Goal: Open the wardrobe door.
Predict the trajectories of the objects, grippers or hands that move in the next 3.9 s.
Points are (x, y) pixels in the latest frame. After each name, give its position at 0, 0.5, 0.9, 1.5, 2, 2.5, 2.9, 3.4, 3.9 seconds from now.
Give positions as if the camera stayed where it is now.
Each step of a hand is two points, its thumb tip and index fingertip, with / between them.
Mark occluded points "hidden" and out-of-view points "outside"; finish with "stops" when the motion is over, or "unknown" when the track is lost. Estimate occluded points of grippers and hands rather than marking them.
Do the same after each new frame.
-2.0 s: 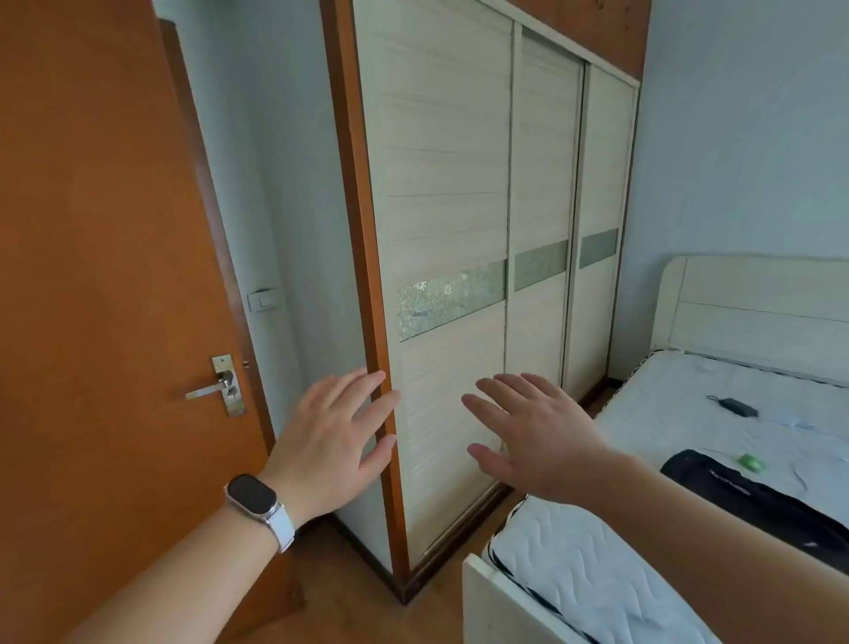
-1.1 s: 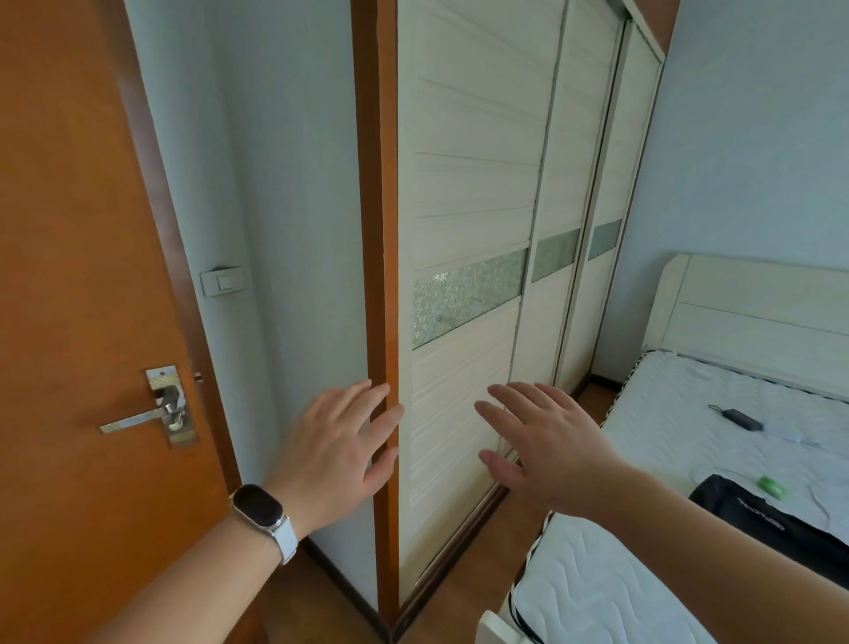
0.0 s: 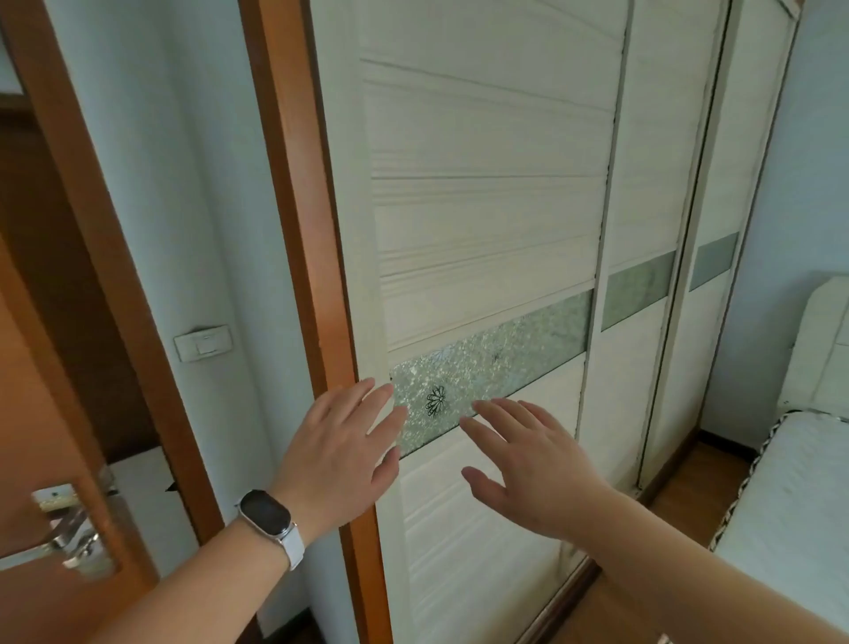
white sliding wardrobe door: (494, 305) (494, 305) (489, 301) (485, 303) (520, 293) (554, 284) (572, 276) (591, 266) (597, 261)
left hand: (392, 447)/(393, 414) (397, 344)/(397, 319) (388, 332)/(383, 311) (395, 336)/(388, 306) (443, 323)/(442, 298) (496, 304)/(497, 285) (518, 297)/(521, 278) (542, 289)/(544, 274) (554, 284)/(556, 273)
right hand: (467, 469)/(468, 422) (429, 366)/(431, 330) (396, 335)/(403, 296) (400, 326)/(411, 291) (457, 310)/(467, 277) (507, 295)/(515, 265) (530, 289)/(537, 260) (551, 280)/(557, 256) (559, 280)/(567, 251)

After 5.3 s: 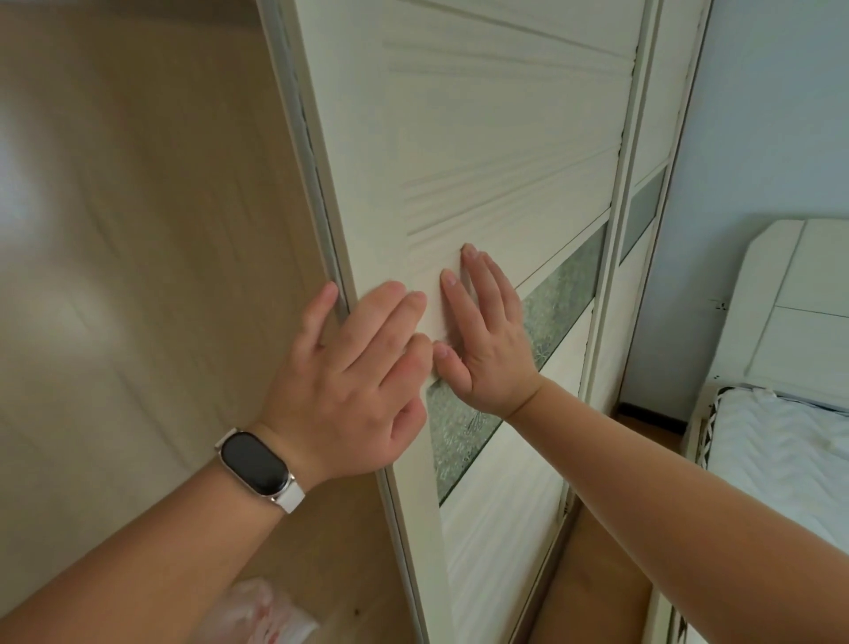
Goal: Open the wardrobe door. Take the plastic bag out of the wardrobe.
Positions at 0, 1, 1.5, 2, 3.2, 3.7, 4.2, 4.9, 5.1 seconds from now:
white sliding wardrobe door: (524, 263) (441, 590) stops
white plastic bag with red print: (259, 617) (259, 617) (259, 617) (259, 617) outside outside outside outside (114, 638)
left hand: (404, 363)/(406, 333) (213, 641)/(219, 574) outside outside outside outside outside outside outside
right hand: (432, 329)/(445, 263) outside/(294, 566) outside outside outside outside outside outside outside

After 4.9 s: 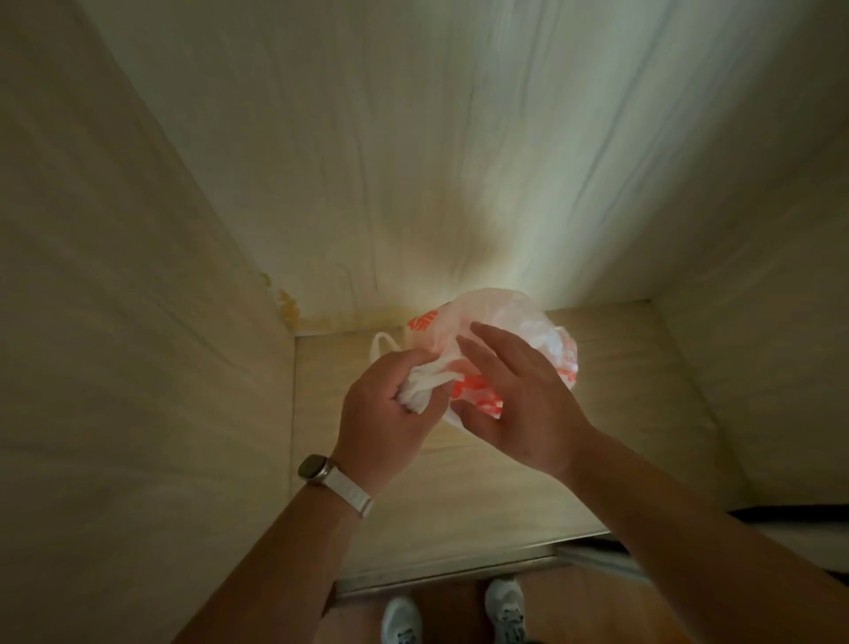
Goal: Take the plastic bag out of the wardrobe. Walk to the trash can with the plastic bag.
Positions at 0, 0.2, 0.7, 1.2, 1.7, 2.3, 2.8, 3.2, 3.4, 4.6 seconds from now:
white plastic bag with red print: (488, 339) (509, 333) (540, 397) outside hidden hidden hidden hidden hidden hidden
left hand: (448, 384)/(439, 353) (459, 392)/(453, 362) (565, 538)/(548, 508) unknown
right hand: (454, 399)/(462, 342) (477, 416)/(479, 355) (567, 534)/(531, 442) outside unknown

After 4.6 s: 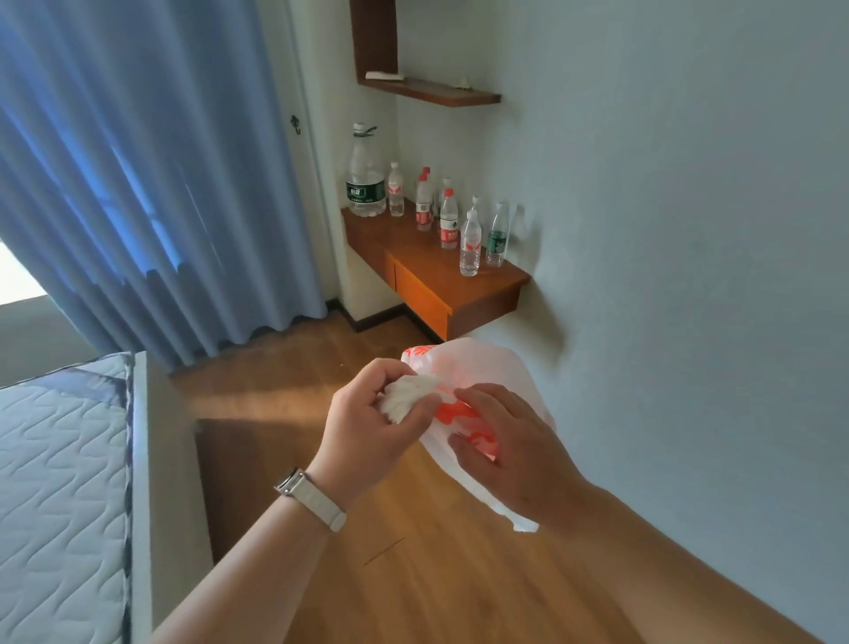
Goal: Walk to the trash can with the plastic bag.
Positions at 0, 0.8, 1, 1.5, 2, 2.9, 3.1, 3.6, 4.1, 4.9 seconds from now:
white plastic bag with red print: (471, 392) (354, 261) (343, 231) (264, 218) (163, 205) (128, 171) (113, 167) (49, 172) outside outside
left hand: (441, 395)/(420, 377) (344, 255)/(334, 241) (336, 226)/(325, 213) (256, 211)/(245, 203) (144, 197)/(134, 198) (117, 163)/(104, 157) (102, 158)/(91, 154) (36, 164)/(23, 158) outside outside
right hand: (451, 437)/(453, 398) (349, 289)/(345, 269) (339, 259)/(334, 242) (266, 244)/(259, 232) (167, 223)/(162, 214) (133, 189)/(126, 182) (119, 185)/(109, 178) (62, 190)/(46, 182) outside outside

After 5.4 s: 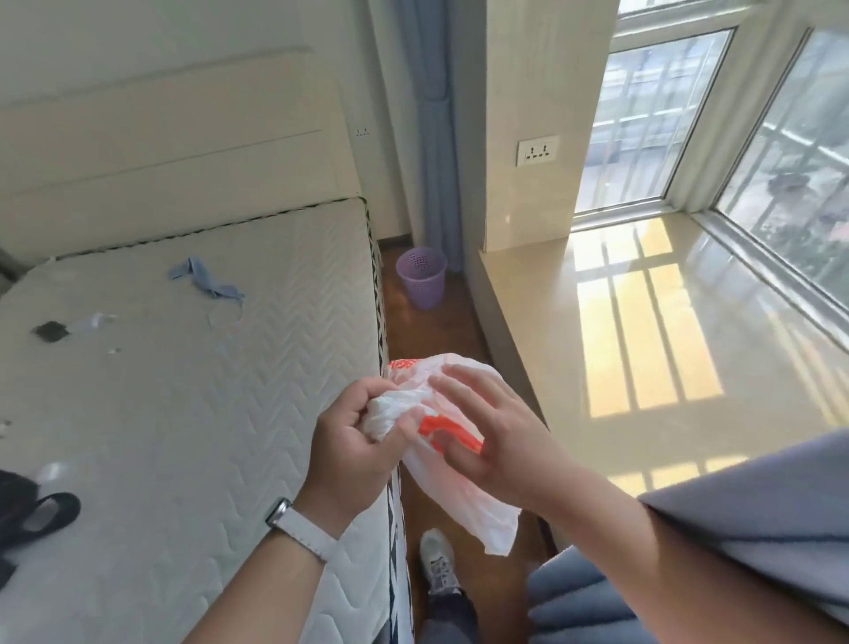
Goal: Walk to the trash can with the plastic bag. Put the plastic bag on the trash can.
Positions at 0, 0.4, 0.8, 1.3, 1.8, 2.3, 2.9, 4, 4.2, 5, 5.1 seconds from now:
white plastic bag with red print: (440, 428) (405, 286) (386, 231) (409, 155) (406, 117) (365, 124) (385, 164) (417, 247) (418, 251) stops
left hand: (416, 406)/(403, 390) (384, 266)/(379, 257) (369, 208)/(364, 201) (396, 134)/(390, 133) (397, 100)/(392, 98) (354, 111)/(353, 108) (383, 157)/(380, 156) (418, 240)/(418, 237) (420, 243)/(419, 240) stops
right hand: (438, 434)/(434, 382) (406, 301)/(407, 269) (389, 247)/(389, 219) (406, 165)/(402, 148) (405, 128)/(400, 112) (367, 135)/(365, 127) (389, 172)/(388, 166) (417, 247)/(418, 243) (421, 250)/(422, 245) (429, 252)/(427, 252) (434, 251)/(434, 251)

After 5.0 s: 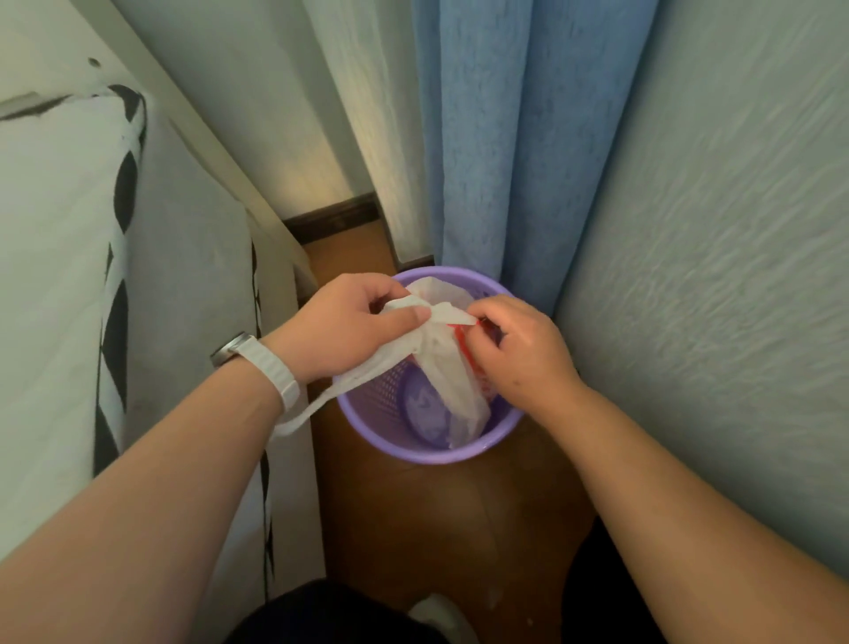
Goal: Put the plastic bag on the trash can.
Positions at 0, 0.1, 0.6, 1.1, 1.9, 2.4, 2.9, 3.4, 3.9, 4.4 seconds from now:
white plastic bag with red print: (440, 352) (445, 348) (447, 347) (445, 344) (428, 339) (433, 347) (440, 357) (423, 347) (432, 323) (434, 332)
left hand: (427, 305)/(422, 317) (413, 295)/(404, 313) (406, 281)/(399, 304) (389, 268)/(390, 289) (375, 254)/(381, 280) (348, 252)/(342, 260) (428, 353)/(417, 358) (398, 351)/(403, 304) (388, 335)/(387, 260) (390, 321)/(385, 280)
right hand: (468, 325)/(463, 322) (491, 312)/(489, 313) (497, 297)/(482, 267) (510, 302)/(518, 319) (462, 337)/(454, 320) (488, 391)/(492, 397) (462, 406)/(475, 419) (456, 374)/(458, 318) (470, 332)/(482, 262) (482, 318)/(480, 272)

